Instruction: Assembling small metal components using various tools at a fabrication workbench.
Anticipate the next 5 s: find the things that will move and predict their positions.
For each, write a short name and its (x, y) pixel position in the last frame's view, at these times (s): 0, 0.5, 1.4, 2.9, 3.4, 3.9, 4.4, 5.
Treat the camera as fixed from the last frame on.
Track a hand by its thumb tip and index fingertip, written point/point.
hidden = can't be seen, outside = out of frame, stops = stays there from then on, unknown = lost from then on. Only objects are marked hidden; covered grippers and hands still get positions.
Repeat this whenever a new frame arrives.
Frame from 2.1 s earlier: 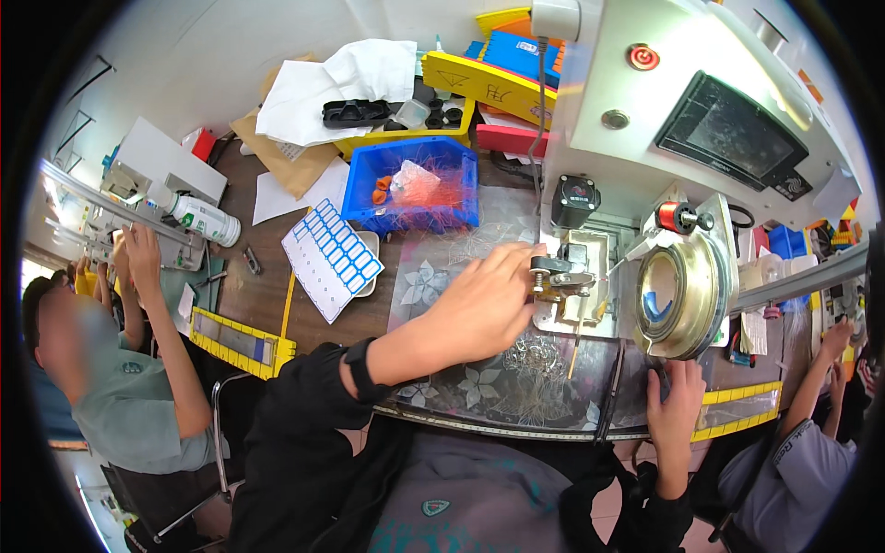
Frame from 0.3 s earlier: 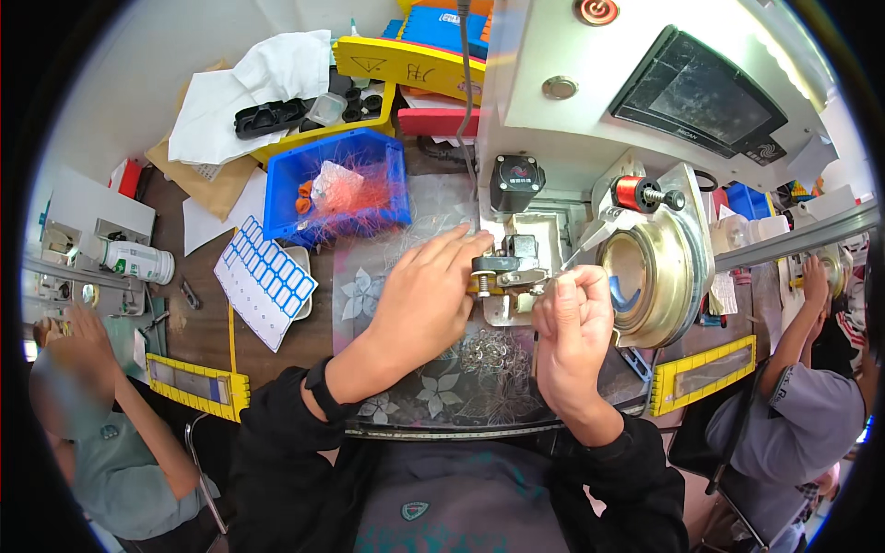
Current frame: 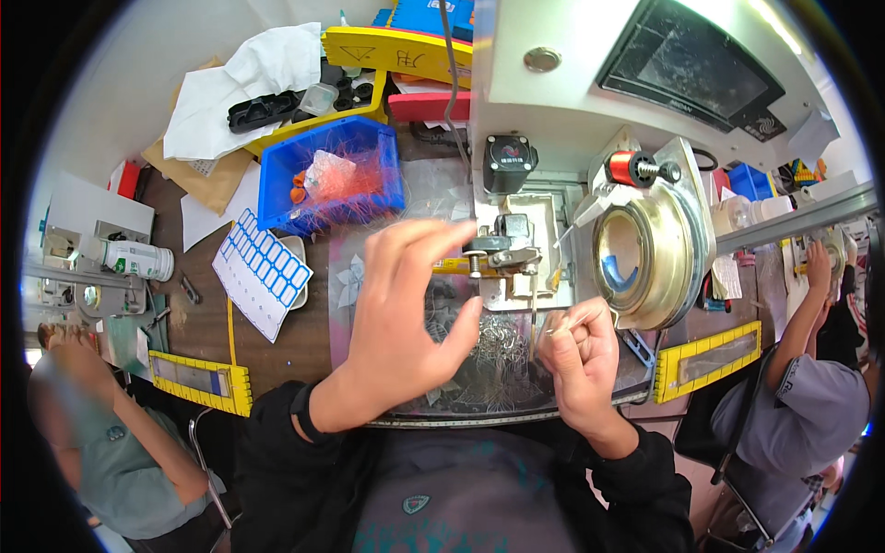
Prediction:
translucent glue bottle with needle tip: hidden hidden hidden (707, 346) (693, 355) (688, 360) (712, 365) hidden
thin wire strand: (564, 324) (537, 331) hidden (568, 323) (568, 327) (567, 322) (566, 316) hidden
left hand: (463, 298)/(472, 230) (516, 342)/(519, 330) (511, 321)/(522, 323) (529, 328)/(531, 322) (533, 327)/(536, 320) unknown
right hand: (549, 336)/(562, 326) (541, 336)/(551, 328) (674, 344)/(681, 336) (745, 403)/(739, 302) (745, 388)/(725, 306) (720, 419)/(723, 317) (737, 402)/(746, 335) (818, 219)/(822, 210)

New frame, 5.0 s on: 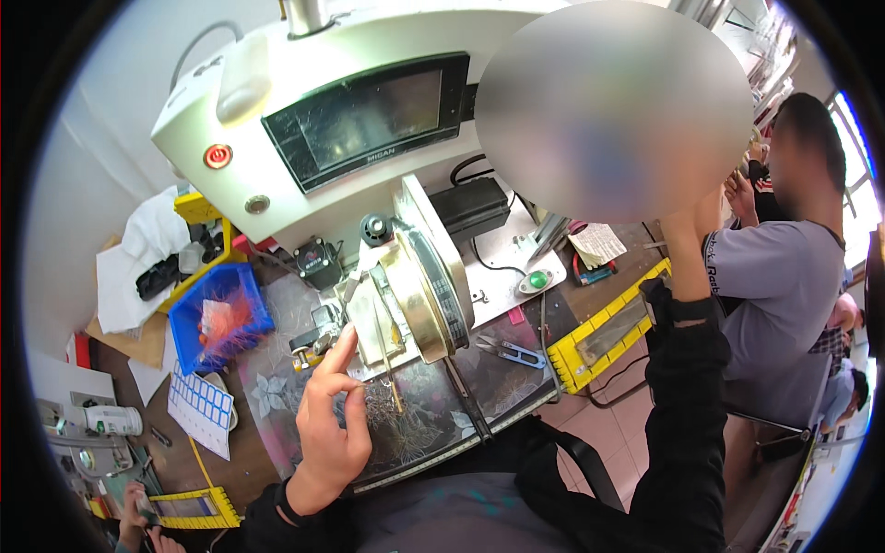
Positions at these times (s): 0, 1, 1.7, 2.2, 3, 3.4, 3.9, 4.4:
black utility knife: (467, 398) (467, 398) (507, 400) (465, 436) (433, 445) (418, 449) (456, 432) (494, 419)
left hand: (359, 386)/(353, 383) (367, 379)/(364, 374) (378, 382)/(367, 375) (379, 381)/(368, 376) (379, 383)/(371, 379) stops
right hand: (660, 130)/(664, 118) (503, 439)/(478, 428) (464, 400)/(465, 384) (409, 468)/(409, 410) (399, 475)/(394, 416) (378, 469)/(385, 410) (423, 475)/(427, 417) (465, 414)/(459, 396)

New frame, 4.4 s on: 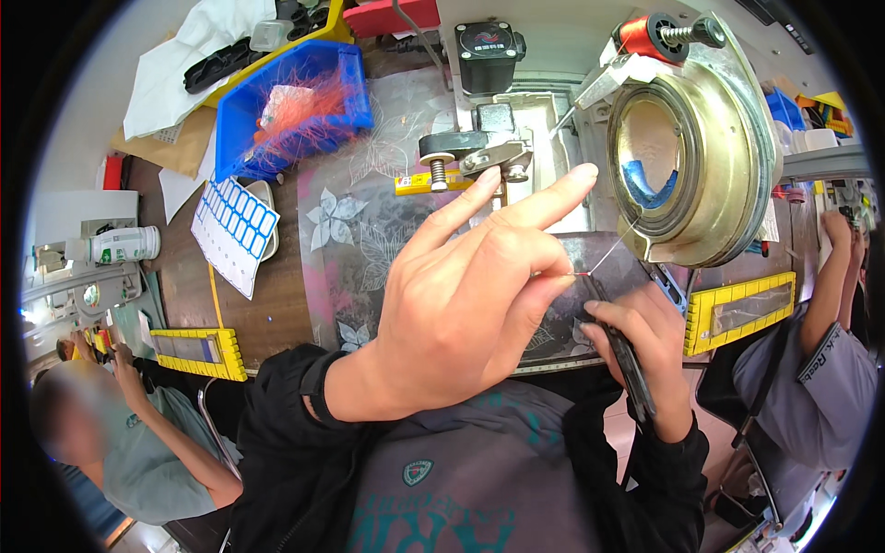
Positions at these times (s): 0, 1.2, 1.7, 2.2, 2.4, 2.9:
black utility knife: (624, 354) (577, 313) stops
thin wire strand: (596, 267) (593, 287) hidden hidden hidden hidden
left hand: (550, 271)/(549, 260) (570, 286)/(568, 272) (557, 269)/(568, 264) (537, 243)/(552, 229) (479, 146)/(486, 133) (590, 148)/(600, 127)
right hand: (586, 329)/(597, 306) (589, 293)/(604, 268) (641, 261)/(611, 241) (633, 313)/(649, 278) (715, 301)/(711, 292) (672, 178)/(659, 137)

